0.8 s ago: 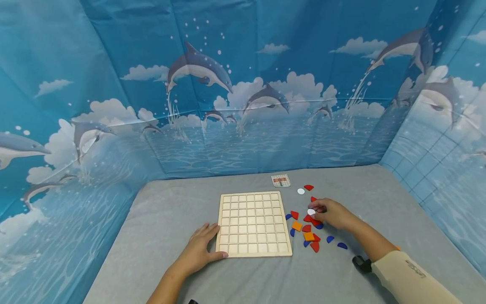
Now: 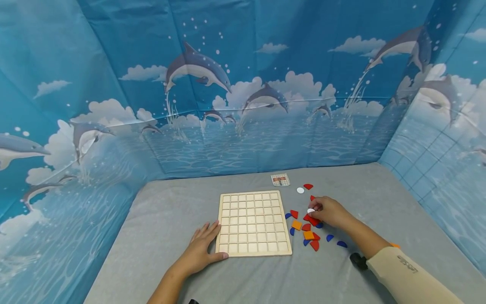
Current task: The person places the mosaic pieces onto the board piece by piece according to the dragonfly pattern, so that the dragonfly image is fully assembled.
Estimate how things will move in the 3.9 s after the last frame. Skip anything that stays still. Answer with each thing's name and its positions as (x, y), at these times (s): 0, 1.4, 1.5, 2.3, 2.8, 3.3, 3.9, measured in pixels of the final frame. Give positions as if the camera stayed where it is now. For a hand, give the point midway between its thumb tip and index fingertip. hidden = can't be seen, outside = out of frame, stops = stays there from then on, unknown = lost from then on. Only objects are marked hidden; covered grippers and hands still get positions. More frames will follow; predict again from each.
white round eye piece: (311, 211) (307, 206) (305, 204) (291, 197) (279, 194) (263, 197) (248, 195)
right hand: (316, 213) (312, 206) (309, 203) (298, 197) (285, 195) (269, 197) (255, 196)

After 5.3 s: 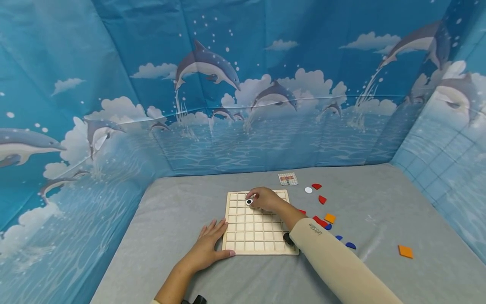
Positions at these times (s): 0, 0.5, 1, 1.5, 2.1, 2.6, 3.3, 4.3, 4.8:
right hand: (255, 203) (255, 203) (255, 198) (265, 188) (290, 178) (304, 179) (314, 186) (314, 191) (314, 192)

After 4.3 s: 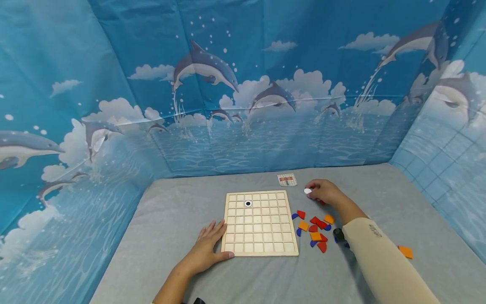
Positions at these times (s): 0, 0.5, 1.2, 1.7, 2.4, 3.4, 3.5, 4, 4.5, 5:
white round eye piece: (308, 191) (307, 191) (302, 185) (291, 187) (271, 190) (259, 199) stops
right hand: (314, 192) (313, 192) (308, 187) (298, 186) (279, 190) (267, 199) (267, 200) (266, 202) stops

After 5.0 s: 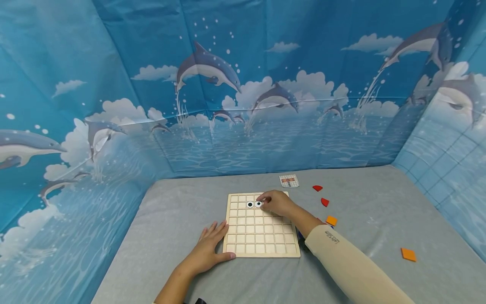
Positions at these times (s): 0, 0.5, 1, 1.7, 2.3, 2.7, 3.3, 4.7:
red quarter-circle piece: (317, 187) (317, 187) (317, 187) (317, 187) (317, 187) (316, 188) (317, 188) (305, 180)
right hand: (266, 204) (267, 201) (277, 192) (304, 181) (320, 180) (325, 184) (326, 188) (314, 181)

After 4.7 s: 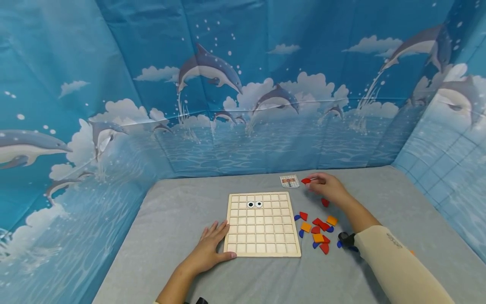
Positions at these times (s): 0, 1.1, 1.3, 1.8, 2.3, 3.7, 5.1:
red quarter-circle piece: (306, 181) (268, 191) (262, 195) (252, 202) (251, 208) (250, 213) (251, 213)
right hand: (315, 182) (276, 189) (269, 192) (260, 200) (259, 208) (258, 211) (299, 186)

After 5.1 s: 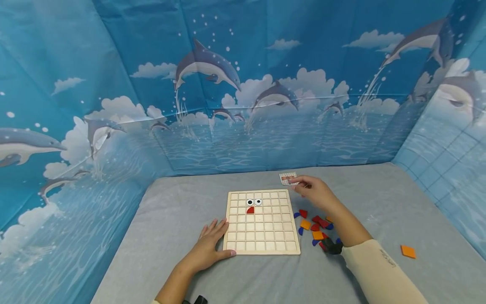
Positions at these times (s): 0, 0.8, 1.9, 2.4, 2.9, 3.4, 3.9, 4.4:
red quarter-circle piece: (325, 200) (325, 200) (325, 199) (325, 199) (324, 199) (309, 202) (296, 206) (278, 208)
right hand: (298, 184) (326, 190) (334, 201) (334, 201) (333, 201) (316, 200) (302, 203) (285, 203)

